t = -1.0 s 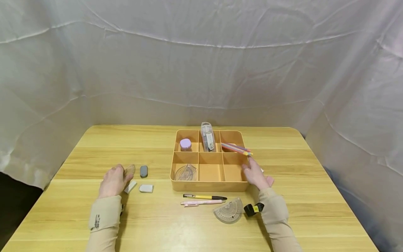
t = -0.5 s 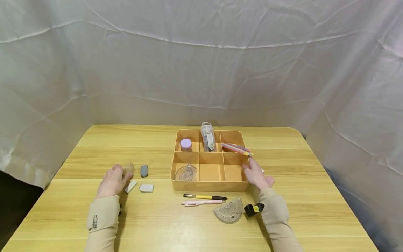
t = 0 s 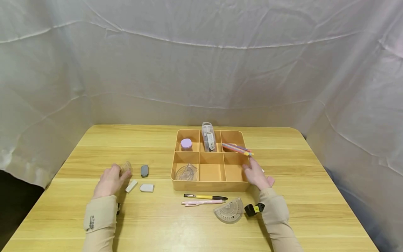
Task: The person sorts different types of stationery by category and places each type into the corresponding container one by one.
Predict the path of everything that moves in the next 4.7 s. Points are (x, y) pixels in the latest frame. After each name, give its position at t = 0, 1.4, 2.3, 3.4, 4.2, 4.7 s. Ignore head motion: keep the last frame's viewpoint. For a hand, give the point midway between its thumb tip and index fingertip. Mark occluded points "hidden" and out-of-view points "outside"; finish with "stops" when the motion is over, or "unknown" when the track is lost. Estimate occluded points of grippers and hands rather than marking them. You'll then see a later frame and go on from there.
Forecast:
clear plastic protractor: (125, 169) (124, 171) (159, 159) (192, 171) stops
left hand: (126, 174) (124, 170) (161, 157) (194, 162) (184, 154) (181, 153)

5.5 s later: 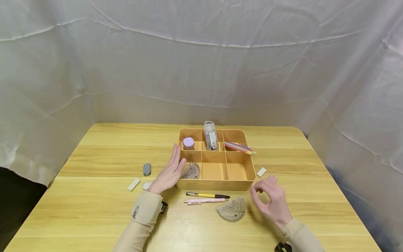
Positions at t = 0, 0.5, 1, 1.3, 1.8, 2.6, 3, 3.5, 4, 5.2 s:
clear plastic protractor: (232, 210) (232, 210) (231, 211) (231, 211) (231, 211) (233, 212) (229, 210) (205, 173) (188, 162) (186, 169)
right hand: (251, 190) (236, 208) (235, 211) (234, 212) (235, 213) (237, 215) (229, 213) (205, 177) (187, 164) (186, 171)

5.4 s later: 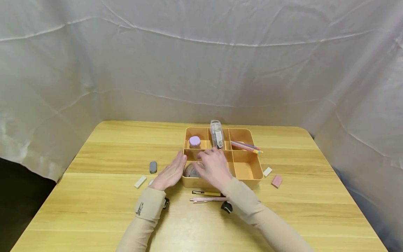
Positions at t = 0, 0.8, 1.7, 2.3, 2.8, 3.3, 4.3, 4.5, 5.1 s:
small white eraser: (268, 172) (268, 172) (268, 171) (268, 171) (270, 170) (270, 170) (226, 163) (220, 165) (219, 169)
right hand: (198, 161) (276, 160) (266, 173) (266, 173) (269, 170) (269, 169) (223, 164) (218, 168) (219, 173)

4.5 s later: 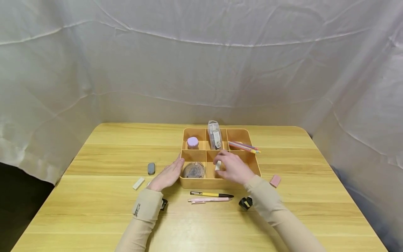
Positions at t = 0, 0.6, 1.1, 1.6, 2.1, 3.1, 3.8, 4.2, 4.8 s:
right hand: (216, 168) (217, 173) (219, 174) (217, 164) (281, 159) (272, 175) (271, 179) (271, 179) (274, 173)

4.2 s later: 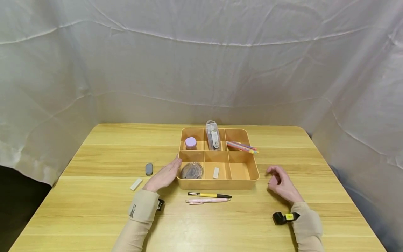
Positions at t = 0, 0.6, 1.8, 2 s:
pink eraser: (273, 181) (275, 177) (252, 158) hidden
right hand: (269, 179) (272, 173) (250, 162) unknown

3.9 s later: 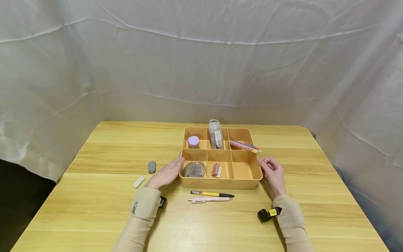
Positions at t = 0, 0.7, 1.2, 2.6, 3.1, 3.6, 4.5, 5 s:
dark gray eraser: (152, 167) (152, 167) (152, 167) (153, 168) (153, 168) (153, 166) (155, 158) (166, 147)
left hand: (184, 156) (163, 151) (152, 163) (157, 169) (156, 168) (156, 167) (159, 158) (169, 147)

